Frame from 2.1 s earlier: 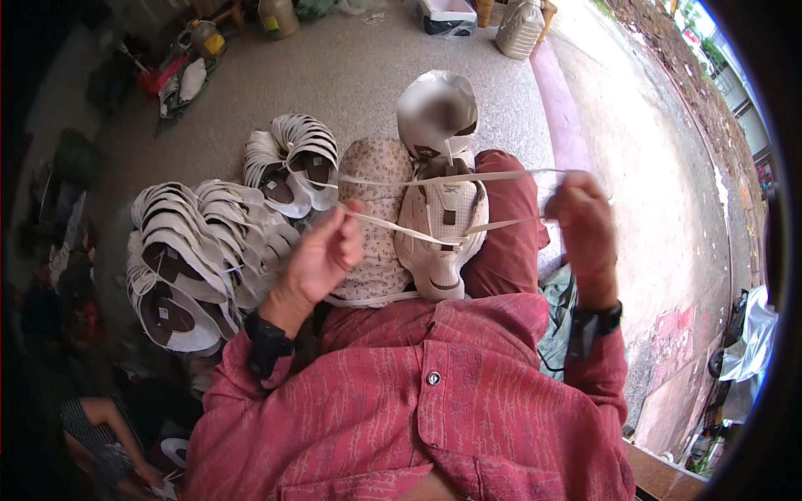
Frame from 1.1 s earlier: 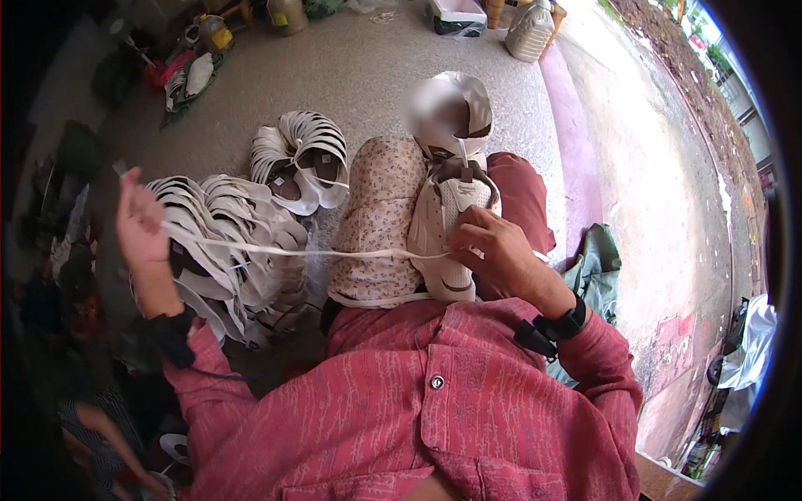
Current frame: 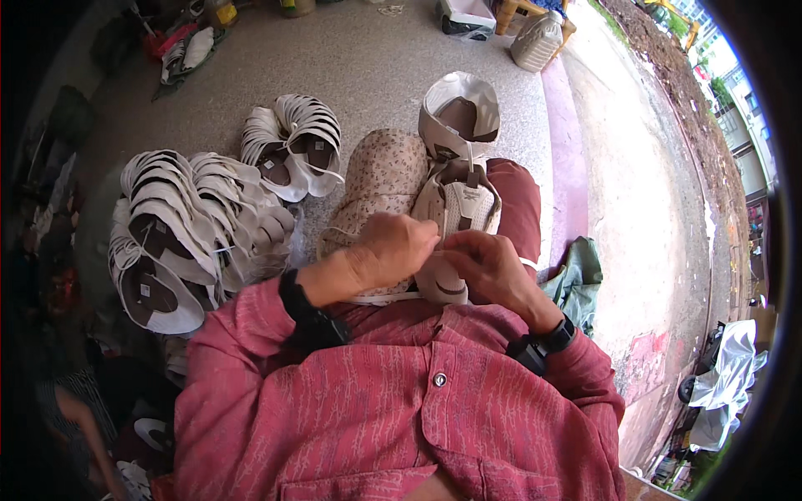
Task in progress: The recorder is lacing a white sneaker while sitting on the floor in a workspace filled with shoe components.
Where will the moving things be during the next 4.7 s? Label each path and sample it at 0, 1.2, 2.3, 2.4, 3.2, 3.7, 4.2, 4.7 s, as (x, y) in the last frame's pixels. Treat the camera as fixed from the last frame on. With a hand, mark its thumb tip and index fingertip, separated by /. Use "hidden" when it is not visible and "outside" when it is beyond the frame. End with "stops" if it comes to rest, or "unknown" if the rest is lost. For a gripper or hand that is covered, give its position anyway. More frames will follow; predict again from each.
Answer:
white shoelace: (435, 247) (490, 233) (509, 227) (509, 228) (437, 228) (408, 232) (433, 238) (453, 241)
left hand: (433, 242)/(423, 240) (448, 270)/(446, 241) (471, 269)/(488, 249) (477, 270)/(498, 253) (225, 159)/(238, 138) (156, 192)/(161, 182) (363, 197)/(369, 199) (425, 229)/(419, 227)
right hand: (451, 255)/(447, 249) (555, 179)/(541, 179) (670, 219)/(667, 213) (663, 218)/(660, 209) (629, 235)/(626, 237) (493, 244)/(488, 242) (491, 244)/(484, 252) (496, 242)/(493, 217)

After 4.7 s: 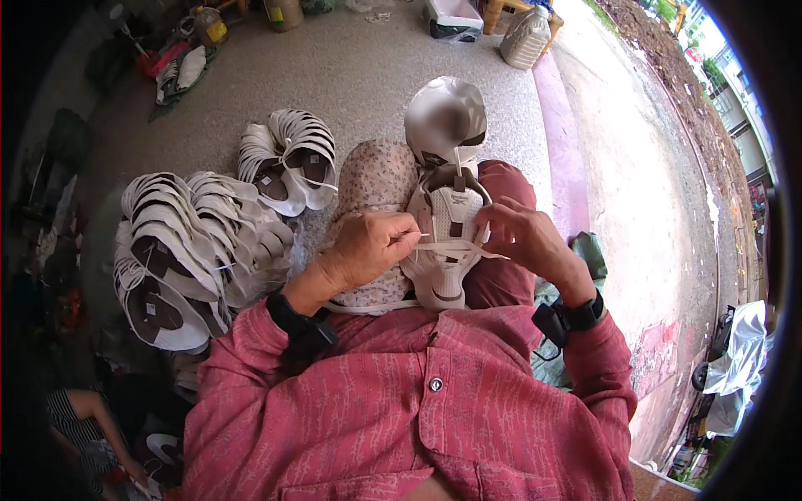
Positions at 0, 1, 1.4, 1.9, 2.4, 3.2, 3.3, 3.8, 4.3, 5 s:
white sneaker upper: (447, 235) (441, 253) (454, 237) (450, 237) (453, 239) (445, 253) (445, 253) (441, 238) stops
white shoelace: (445, 247) (397, 246) (473, 247) (472, 246) (478, 247) (487, 252) (486, 252) (429, 193) (457, 233) (459, 232)
left hand: (416, 237)/(411, 234) (418, 238)/(421, 221) (440, 269)/(431, 240) (430, 252)/(425, 246) (446, 237)/(445, 229) (468, 240)/(468, 236) (470, 238)/(469, 234) (244, 35)/(242, 35) (424, 247)/(439, 235) (425, 247)/(425, 235)
right hand: (489, 245)/(484, 219) (435, 239)/(427, 228) (525, 167)/(518, 160) (614, 147)/(610, 146) (499, 238)/(489, 205) (481, 248)/(484, 229) (482, 248)/(485, 228) (491, 236)/(478, 227) (482, 261)/(477, 254) (480, 246)/(480, 236)

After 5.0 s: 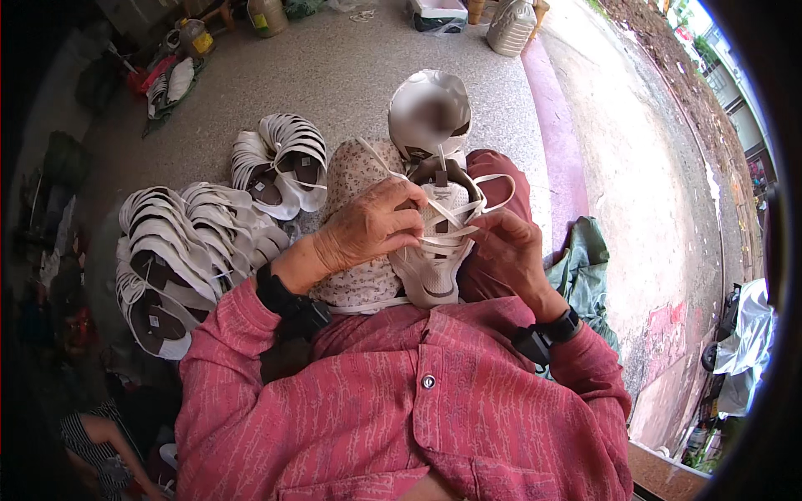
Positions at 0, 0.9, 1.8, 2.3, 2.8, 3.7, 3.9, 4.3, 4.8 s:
white shoelace: (449, 225) (445, 228) (445, 232) (452, 226) (440, 226) (477, 228) (480, 232) (469, 228) (421, 229)
left hand: (415, 243)/(413, 231) (414, 244)/(414, 238) (403, 243)/(421, 206) (430, 221)/(435, 207) (422, 170)/(422, 156) (433, 225)/(425, 198) (433, 235)/(423, 219) (404, 219)/(398, 234) (100, 213)/(102, 216)
right hand: (471, 238)/(471, 228) (468, 224)/(469, 206) (462, 198)/(465, 192) (480, 188)/(479, 182) (461, 198)/(463, 195) (647, 229)/(636, 230) (654, 260)/(648, 255) (639, 275)/(634, 261) (629, 271)/(626, 260)

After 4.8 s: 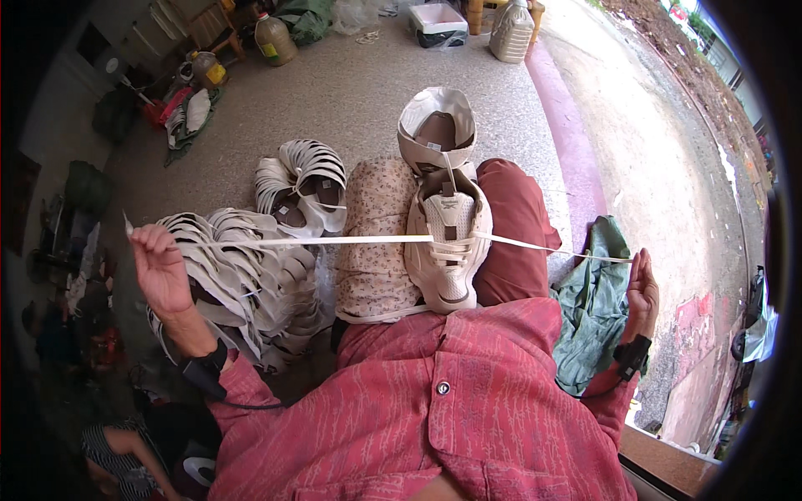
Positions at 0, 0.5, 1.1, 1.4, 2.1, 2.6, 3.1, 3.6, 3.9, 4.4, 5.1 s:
white shoelace: (432, 239) (454, 244) (470, 239) (469, 239) (454, 251) (457, 245) (495, 231) (461, 242) (456, 251) stops
left hand: (131, 236)/(134, 238) (397, 230)/(404, 219) (436, 232)/(430, 230) (443, 236)/(440, 230) (444, 232)/(438, 226) (439, 217)/(436, 211) (437, 220)/(443, 189) (443, 239)/(460, 183) (443, 243)/(462, 187) (447, 244)/(470, 191) (448, 241)/(471, 192)
right hand: (647, 265)/(644, 254) (585, 229)/(578, 231) (529, 253)/(528, 255) (514, 241)/(509, 239) (479, 244)/(476, 234) (495, 238)/(492, 232) (633, 211)/(628, 209) (477, 247)/(474, 241) (475, 247)/(473, 244) (481, 251)/(474, 248) (483, 245)/(475, 241)

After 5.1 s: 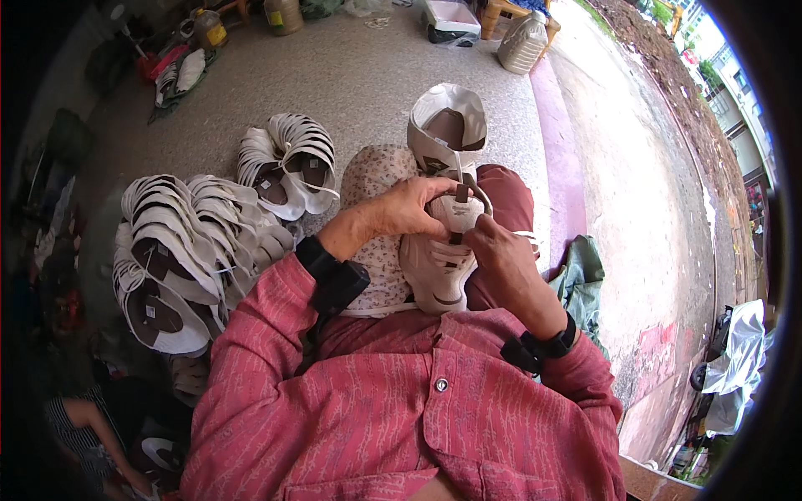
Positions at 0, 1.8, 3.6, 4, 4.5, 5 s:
white shoelace: (451, 250) (446, 253) (448, 237) stops
left hand: (447, 241)/(476, 195) (435, 242)/(438, 233) (389, 247)/(406, 231) (318, 201)/(333, 203) (200, 219)/(210, 207) (343, 205)/(352, 207)
right hand: (480, 250)/(473, 244) (466, 239)/(467, 234) (505, 230)/(493, 225) (561, 237)/(556, 233) (607, 284)/(604, 268) (605, 253)/(602, 250)

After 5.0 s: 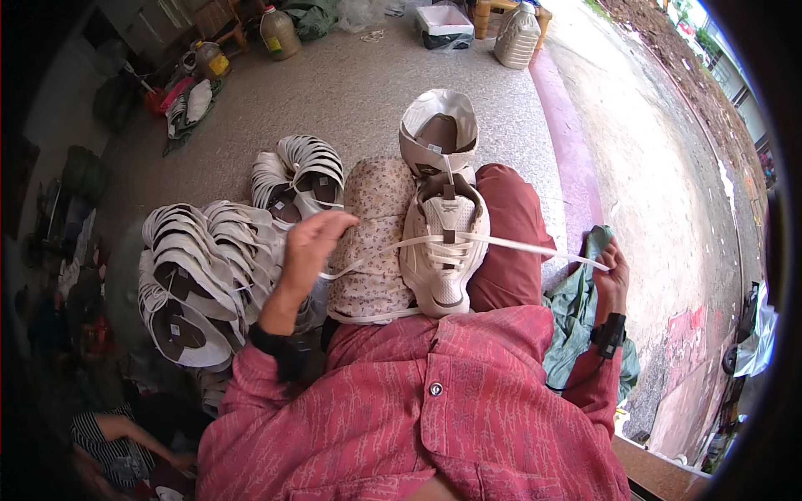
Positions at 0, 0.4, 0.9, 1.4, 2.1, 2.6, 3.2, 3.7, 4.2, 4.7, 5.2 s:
white shoelace: (446, 242) (446, 243) (445, 243) (461, 242) (464, 248) (448, 237) (443, 236) (445, 238) (444, 239) (446, 245) (447, 246)
left hand: (340, 219)/(350, 220) (410, 239)/(404, 242) (412, 231)/(403, 238) (456, 223)/(458, 212) (465, 234)/(468, 227) (363, 99)/(359, 102) (422, 202)/(431, 178) (445, 214)/(439, 195) (437, 174)/(431, 158) (454, 219)/(467, 195) (460, 218)/(459, 203)
right hand: (617, 240)/(613, 237) (497, 224)/(490, 224) (489, 234)/(482, 239) (482, 241)/(479, 257) (479, 243)/(479, 219) (480, 243)/(479, 222) (493, 253)/(486, 240) (486, 246)/(476, 215) (485, 240)/(481, 217) (475, 254)/(473, 247) (485, 250)/(482, 236)

